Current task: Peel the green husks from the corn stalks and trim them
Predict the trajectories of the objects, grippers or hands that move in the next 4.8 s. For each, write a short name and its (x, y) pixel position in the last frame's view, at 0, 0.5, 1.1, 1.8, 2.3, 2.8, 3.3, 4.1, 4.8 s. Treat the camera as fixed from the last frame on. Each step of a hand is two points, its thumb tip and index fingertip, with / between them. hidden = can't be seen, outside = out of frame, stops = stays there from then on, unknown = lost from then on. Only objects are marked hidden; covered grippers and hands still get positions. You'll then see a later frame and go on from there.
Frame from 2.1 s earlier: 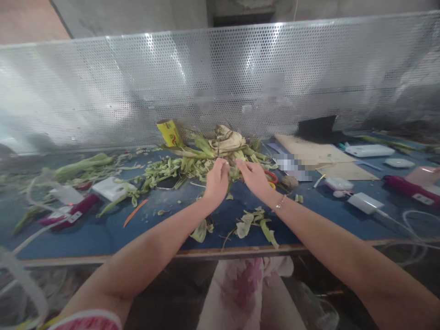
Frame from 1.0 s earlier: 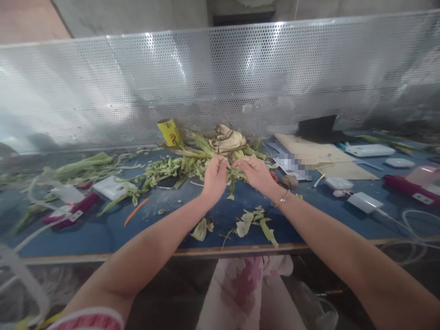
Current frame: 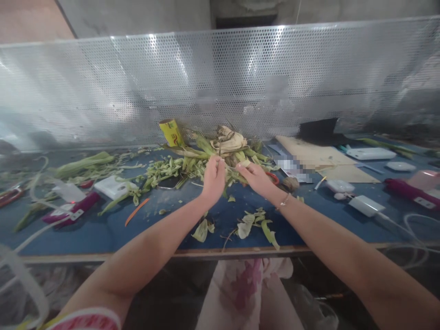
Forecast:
left hand: (223, 160)/(223, 165) (234, 168)/(231, 178) (232, 161)/(228, 173) (233, 164)/(231, 173) (226, 165)/(224, 173) (226, 165)/(225, 173) (227, 166)/(225, 174) (232, 168)/(232, 172) (234, 167)/(234, 172)
right hand: (237, 165)/(240, 177) (237, 165)/(243, 172) (236, 163)/(244, 174) (242, 158)/(244, 169) (231, 175)/(236, 180) (232, 181)/(234, 180) (230, 175)/(235, 178) (236, 169)/(236, 174) (238, 163)/(237, 168)

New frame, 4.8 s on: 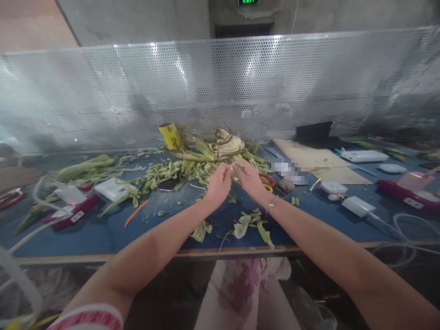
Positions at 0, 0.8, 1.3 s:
right hand: (235, 166)/(234, 170) (239, 163)/(241, 164) (232, 174)/(237, 178)

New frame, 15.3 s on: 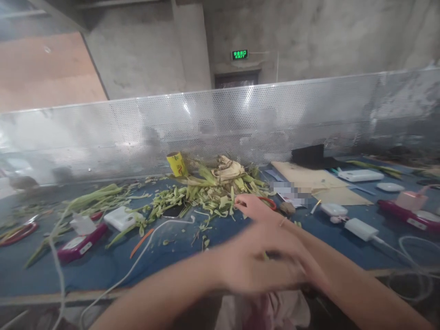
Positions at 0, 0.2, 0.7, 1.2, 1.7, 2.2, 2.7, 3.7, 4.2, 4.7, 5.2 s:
pale green corn husk piece: (235, 202) (234, 196) (234, 202) (233, 202) (232, 201) (235, 199) (234, 199) (237, 202) (238, 198) (239, 200) (235, 193)
right hand: (237, 205)/(239, 210) (238, 202)/(241, 206) (238, 205)/(239, 209) (237, 205)/(237, 207) (237, 205)/(237, 207) (237, 201)/(238, 204) (237, 204)/(238, 207) (237, 195)/(243, 202) (239, 191)/(245, 200) (241, 189)/(240, 196) (237, 192)/(238, 199)

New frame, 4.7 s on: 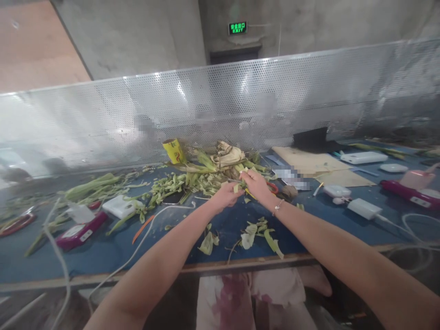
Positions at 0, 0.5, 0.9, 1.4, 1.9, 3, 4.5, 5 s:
pale green corn husk piece: (240, 184) (235, 177) stops
left hand: (248, 190)/(239, 192) (233, 177)/(236, 186) (232, 175)/(233, 184) (229, 173)/(232, 181) (233, 177)/(237, 181) (228, 174)/(230, 182) stops
right hand: (242, 173)/(241, 180) (238, 176)/(239, 183) (239, 174)/(236, 181) (241, 172)/(236, 176) (242, 171)/(236, 175) (236, 176)/(242, 185) (234, 183)/(234, 185) (235, 176)/(241, 184)

